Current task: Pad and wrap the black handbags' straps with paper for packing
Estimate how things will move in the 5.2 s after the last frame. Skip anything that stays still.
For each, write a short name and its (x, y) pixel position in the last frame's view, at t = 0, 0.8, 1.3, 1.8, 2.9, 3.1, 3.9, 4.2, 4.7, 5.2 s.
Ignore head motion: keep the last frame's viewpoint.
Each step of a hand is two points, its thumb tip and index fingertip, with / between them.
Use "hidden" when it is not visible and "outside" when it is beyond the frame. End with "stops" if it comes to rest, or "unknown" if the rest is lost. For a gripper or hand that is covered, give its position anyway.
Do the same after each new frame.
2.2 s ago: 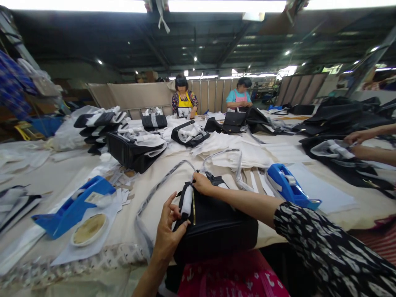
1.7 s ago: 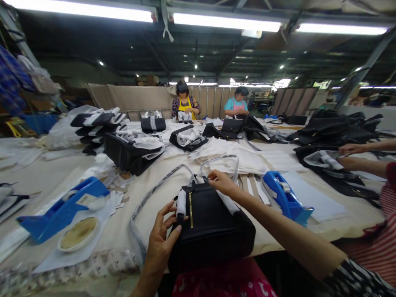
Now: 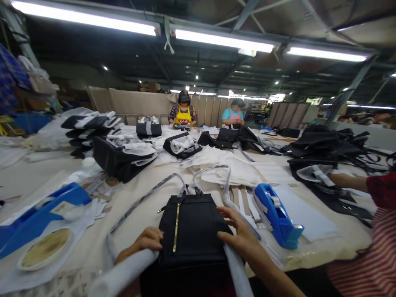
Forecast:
black handbag: (193, 243) (193, 265) (192, 277) outside (204, 284) (202, 292) outside (204, 295) (203, 295) (205, 280)

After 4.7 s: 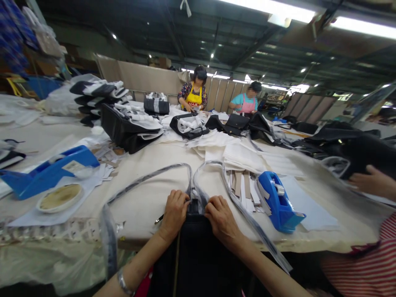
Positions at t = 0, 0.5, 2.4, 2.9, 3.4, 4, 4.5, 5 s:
black handbag: (197, 257) (199, 246) hidden (197, 262) outside outside (194, 262) (193, 257)
white padding sheet: hidden hidden (243, 154) (243, 147) (200, 260) (194, 266) (197, 269) (197, 265)
right hand: (208, 212)/(207, 215) (210, 205)/(208, 207) (259, 146)/(253, 146) (274, 133)/(268, 132) (217, 207)/(212, 209) (206, 207)/(199, 209) (216, 200)/(210, 200) (225, 178)/(226, 177)

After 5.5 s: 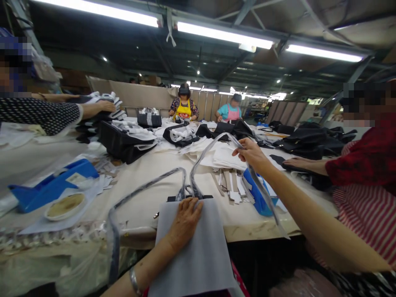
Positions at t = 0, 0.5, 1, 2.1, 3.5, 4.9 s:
plastic-wrapped black strap: (235, 144) (270, 151) (265, 251) (224, 216) (239, 191) (274, 196)
left hand: (196, 213)/(204, 203) (194, 201)/(196, 191) (199, 196)/(204, 194) (197, 200)/(199, 198) (195, 198)/(195, 193) (232, 223)/(236, 226)
right hand: (237, 151)/(236, 146) (277, 159)/(265, 158) unknown

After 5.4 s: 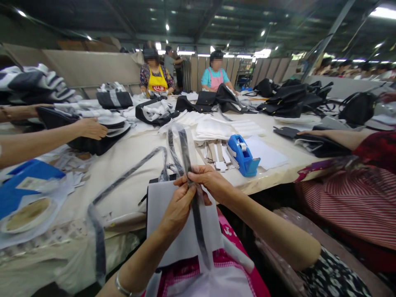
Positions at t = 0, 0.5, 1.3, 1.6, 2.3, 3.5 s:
plastic-wrapped black strap: (188, 169) (194, 176) (172, 160) (159, 161) (157, 161) (164, 153)
left hand: (199, 182)/(204, 191) (203, 193)/(207, 200) (183, 168)/(185, 166) (167, 161)/(169, 162) (167, 174)/(172, 169) (171, 181)/(172, 170)
right hand: (186, 173)/(179, 181) (178, 142)/(179, 151) (179, 206)/(175, 210) (186, 192)/(182, 189) (178, 180)/(181, 190) (175, 183)/(176, 191)

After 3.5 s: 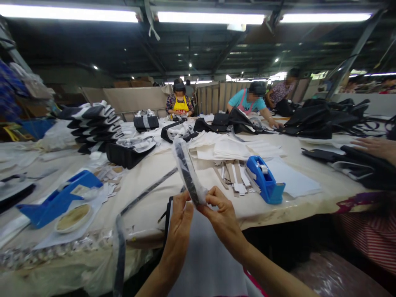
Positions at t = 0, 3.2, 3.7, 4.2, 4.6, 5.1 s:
plastic-wrapped black strap: (189, 173) hidden hidden (201, 203) (202, 204) (204, 205)

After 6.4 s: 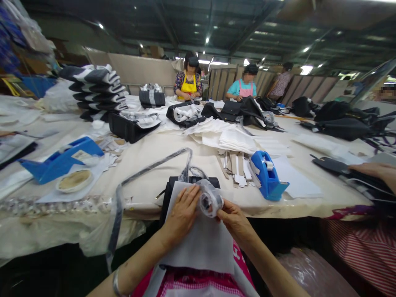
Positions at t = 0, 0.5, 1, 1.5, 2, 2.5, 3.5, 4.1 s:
white padding sheet: (198, 229) (197, 225) (194, 221) (191, 219) (188, 209) stops
plastic-wrapped black strap: (209, 200) (206, 193) (203, 198) (203, 201) (206, 203) (204, 203) (197, 191) (195, 191)
left hand: (196, 208)/(204, 192) (194, 197)/(195, 184) (187, 184)/(188, 182) (191, 194)/(194, 190) (212, 220)/(210, 214) (211, 221)/(211, 213) (203, 201)/(201, 202) (203, 200)/(201, 198)
right hand: (216, 210)/(211, 208) (215, 199)/(210, 195) (207, 207)/(207, 208) (205, 218)/(205, 219) (205, 225)/(208, 226) (241, 266)/(240, 256) (219, 239)/(212, 236) (210, 221)/(206, 217)

